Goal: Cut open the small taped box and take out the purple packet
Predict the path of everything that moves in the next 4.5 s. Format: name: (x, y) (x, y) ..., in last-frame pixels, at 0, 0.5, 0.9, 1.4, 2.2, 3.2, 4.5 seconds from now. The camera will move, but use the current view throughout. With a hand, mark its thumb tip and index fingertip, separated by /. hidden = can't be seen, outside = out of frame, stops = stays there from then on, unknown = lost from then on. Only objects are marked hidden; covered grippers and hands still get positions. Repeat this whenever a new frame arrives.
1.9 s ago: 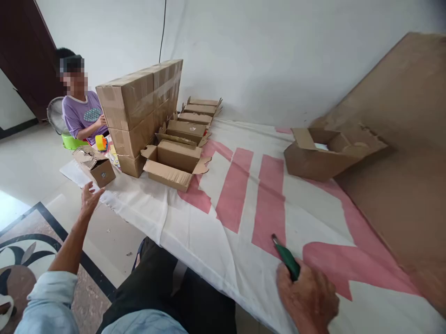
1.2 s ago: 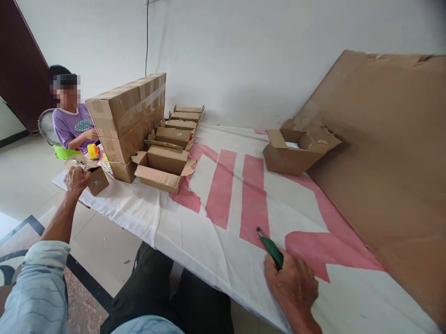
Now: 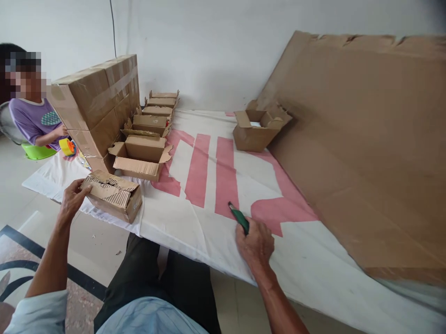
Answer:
small taped cardboard box: (114, 196) (160, 204) (161, 204) (169, 204) (171, 208) (172, 213) (169, 206)
green utility knife: (239, 217) (240, 216) (240, 216) (241, 216) (194, 208) (170, 206) (196, 196)
left hand: (92, 183)/(89, 182) (130, 202)/(133, 200) (134, 200)/(134, 199) (145, 206)/(149, 193) (142, 205)/(150, 202) (145, 220)/(151, 202) (142, 213)/(148, 201)
right hand: (241, 225)/(242, 218) (241, 225)/(242, 218) (242, 225)/(243, 218) (242, 223)/(245, 218) (196, 211)/(195, 210) (170, 206)/(168, 208) (191, 196)/(191, 201)

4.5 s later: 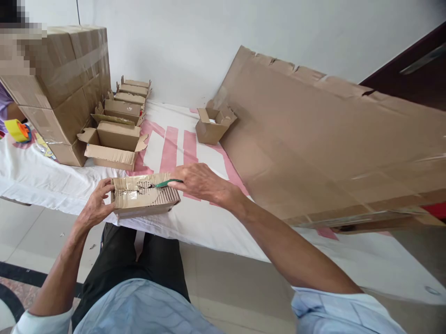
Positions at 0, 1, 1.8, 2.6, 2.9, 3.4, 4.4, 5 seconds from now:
green utility knife: (169, 183) (205, 206) stops
left hand: (119, 204)/(124, 191) (121, 199)/(122, 179) (127, 194)/(120, 171) (132, 200)/(123, 170) (132, 195)/(126, 167) (122, 194)/(118, 173) (131, 188)/(122, 170) (129, 192)/(126, 174)
right hand: (166, 182)/(165, 187) (181, 199)/(176, 195) (167, 206)/(170, 196) (166, 214)/(171, 206) (165, 214)/(169, 204) (170, 209)/(179, 193) (190, 187)/(185, 174) (157, 196)/(162, 197)

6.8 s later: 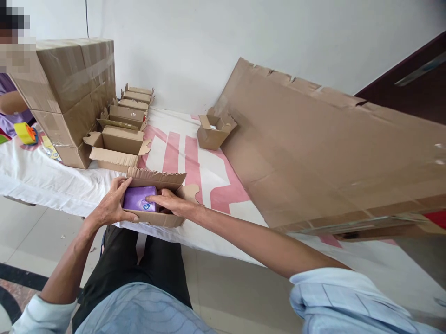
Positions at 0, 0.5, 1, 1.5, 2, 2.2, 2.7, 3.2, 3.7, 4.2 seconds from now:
small taped cardboard box: (153, 198) (155, 189) (152, 190) (161, 198) stops
purple packet: (141, 194) (142, 192) (164, 177) (162, 178) (157, 178) (156, 176) (160, 175) (158, 182) stops
left hand: (138, 219)/(134, 178) (134, 210)/(135, 171) (132, 205)/(130, 170) (131, 178)/(128, 164) (150, 175)/(146, 164) (149, 173)/(144, 163) (154, 179)/(149, 160) (151, 181)/(144, 166) (145, 176)/(148, 171) (145, 174)/(148, 171)

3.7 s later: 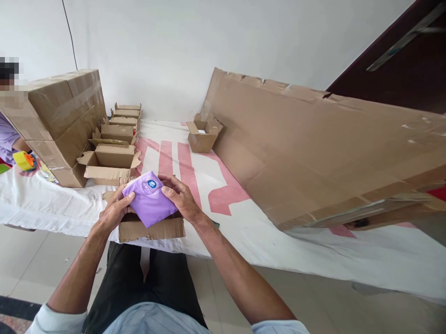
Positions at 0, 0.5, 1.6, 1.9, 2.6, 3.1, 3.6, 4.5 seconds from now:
purple packet: (150, 199) (151, 196) (146, 202) (146, 203) (148, 201) (147, 189) (150, 188) (143, 163)
left hand: (136, 191)/(140, 185) (135, 189)/(140, 185) (139, 189)/(137, 181) (139, 189)/(141, 183) (143, 191)/(144, 175) (135, 187)/(132, 180) (136, 194)/(134, 183) (136, 170)/(132, 161)
right hand: (159, 187)/(155, 179) (161, 182)/(155, 175) (155, 212)/(158, 186) (152, 218)/(158, 190) (154, 213)/(156, 188) (162, 188)/(159, 173) (163, 182)/(162, 172) (154, 155)/(147, 153)

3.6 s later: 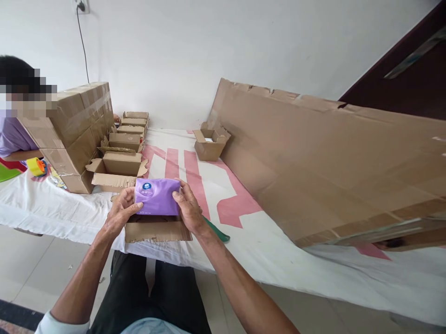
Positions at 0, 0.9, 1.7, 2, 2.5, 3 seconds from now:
purple packet: (157, 197) (151, 170) (150, 172) (150, 169) (152, 168) (156, 169)
left hand: (144, 202)/(142, 191) (143, 178)/(140, 168) (144, 179)/(140, 169) (144, 178)/(139, 167) (142, 178)/(139, 164) (143, 181)/(139, 162)
right hand: (172, 191)/(170, 181) (162, 163)/(155, 161) (161, 165)/(156, 160) (163, 163)/(156, 158) (169, 163)/(160, 154) (175, 167)/(168, 149)

